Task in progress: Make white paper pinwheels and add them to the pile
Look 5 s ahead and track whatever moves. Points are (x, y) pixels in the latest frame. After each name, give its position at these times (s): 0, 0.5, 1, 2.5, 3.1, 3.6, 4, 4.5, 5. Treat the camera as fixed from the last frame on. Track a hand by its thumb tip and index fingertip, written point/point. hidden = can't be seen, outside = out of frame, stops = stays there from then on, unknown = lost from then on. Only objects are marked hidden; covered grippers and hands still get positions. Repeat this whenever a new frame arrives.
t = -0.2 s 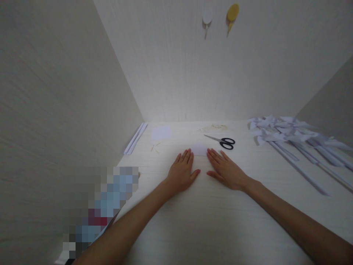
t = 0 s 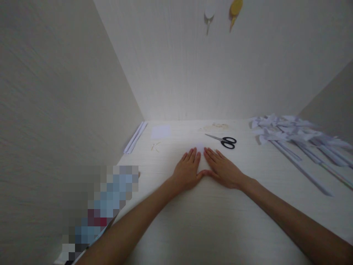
left hand: (206, 170)/(200, 153) (208, 170)/(202, 153) (210, 172)/(202, 153) (199, 159)/(197, 155) (200, 161)/(199, 158) (198, 158)/(200, 157) (197, 155)/(198, 155) (199, 157)/(202, 154) (185, 148)/(186, 150)
right hand: (203, 173)/(203, 154) (201, 173)/(199, 153) (203, 173)/(200, 155) (205, 156)/(204, 152) (203, 160)/(200, 156) (205, 157)/(201, 157) (211, 152)/(206, 153) (214, 152)/(208, 152) (219, 147)/(215, 149)

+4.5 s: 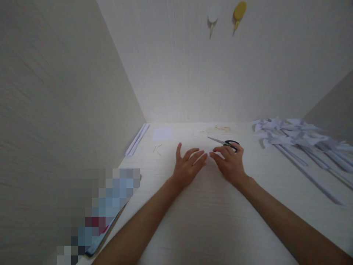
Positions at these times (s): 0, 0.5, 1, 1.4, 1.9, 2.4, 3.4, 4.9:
white square sheet of paper: (207, 155) (203, 151) (201, 142) (205, 144) (204, 145) (205, 145) (203, 156) (183, 139)
black-handled scissors: (224, 143) (224, 143) (224, 143) (224, 143) (224, 143) (224, 143) (224, 143) (216, 147)
left hand: (201, 161)/(205, 157) (187, 151)/(188, 153) (191, 148)/(192, 150) (197, 151)/(197, 154) (197, 152)/(196, 145) (197, 152)/(198, 151) (199, 154)/(198, 157) (185, 145)/(183, 144)
right hand: (216, 155)/(210, 155) (221, 151)/(217, 152) (209, 151)/(208, 153) (210, 150)/(210, 146) (210, 151)/(213, 156) (210, 151)/(214, 154) (208, 152)/(210, 153) (216, 154)/(222, 159)

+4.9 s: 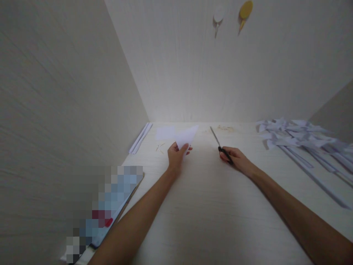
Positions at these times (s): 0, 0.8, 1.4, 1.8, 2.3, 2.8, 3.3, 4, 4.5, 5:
white square sheet of paper: (186, 138) (188, 139) (188, 139) (188, 139) (188, 140) (186, 139) (184, 139) (188, 141) (203, 154) (205, 157)
black-handled scissors: (220, 146) (214, 159) (214, 159) (214, 159) (214, 159) (211, 154) (218, 145) (220, 144) stops
left hand: (188, 143)/(186, 143) (190, 143)/(190, 142) (190, 144)/(190, 142) (190, 144)/(190, 142) (190, 144)/(190, 143) (188, 143)/(187, 142) (187, 143)/(186, 143) (191, 146)/(190, 147) (206, 166)/(204, 164) (211, 175)/(204, 167)
right hand: (219, 154)/(225, 159) (212, 166)/(224, 168) (213, 166)/(223, 168) (213, 166)/(223, 169) (213, 167)/(224, 168) (215, 160)/(219, 161) (223, 150)/(223, 148) (220, 147)/(222, 151) (202, 162)/(208, 165) (204, 164)/(208, 167)

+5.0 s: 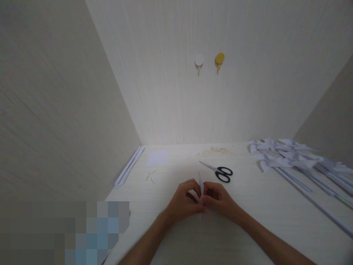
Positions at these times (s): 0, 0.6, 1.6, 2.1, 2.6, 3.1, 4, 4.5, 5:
white square sheet of paper: (201, 188) (202, 187) (194, 182) (194, 183) (200, 183) (204, 186) (206, 190) (204, 181) (186, 172)
left hand: (209, 212)/(201, 200) (202, 190)/(202, 186) (195, 182)/(190, 175) (178, 170)/(178, 173) (198, 184)/(200, 185) (199, 186)/(200, 189) (203, 189)/(203, 193) (206, 189)/(203, 181) (193, 177)/(192, 180)
right hand: (200, 198)/(205, 200) (207, 188)/(207, 190) (201, 188)/(204, 194) (202, 191)/(213, 197) (204, 187)/(203, 187) (209, 181)/(204, 177) (210, 190)/(201, 178) (208, 180)/(206, 173) (227, 171)/(226, 169)

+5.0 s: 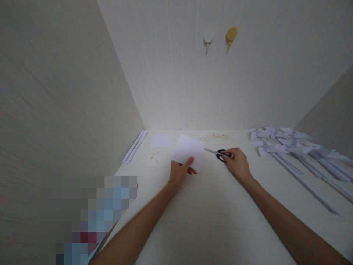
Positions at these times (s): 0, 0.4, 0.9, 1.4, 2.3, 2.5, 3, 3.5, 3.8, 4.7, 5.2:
white square sheet of paper: (188, 153) (186, 149) (187, 145) (186, 144) (186, 141) (187, 141) (190, 142) stops
black-handled scissors: (217, 153) (217, 154) (219, 151) (217, 161) (215, 172) stops
right hand: (225, 154)/(224, 153) (222, 157)/(223, 156) (222, 159)/(223, 161) (218, 169)/(221, 175) (215, 178)/(224, 187) stops

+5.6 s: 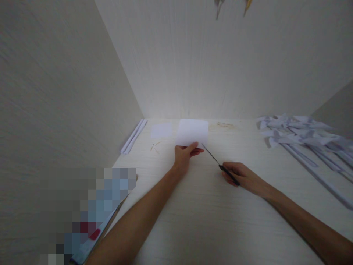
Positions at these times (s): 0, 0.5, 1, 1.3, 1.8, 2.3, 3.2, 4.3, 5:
white square sheet of paper: (192, 134) (193, 134) (195, 133) (196, 134) (196, 135) (198, 135) stops
left hand: (199, 142)/(198, 146) (199, 143)/(199, 146) (202, 144)/(201, 148) (203, 145)/(203, 149) (203, 146)/(203, 149) (205, 147)/(205, 151) (207, 149)/(206, 153) stops

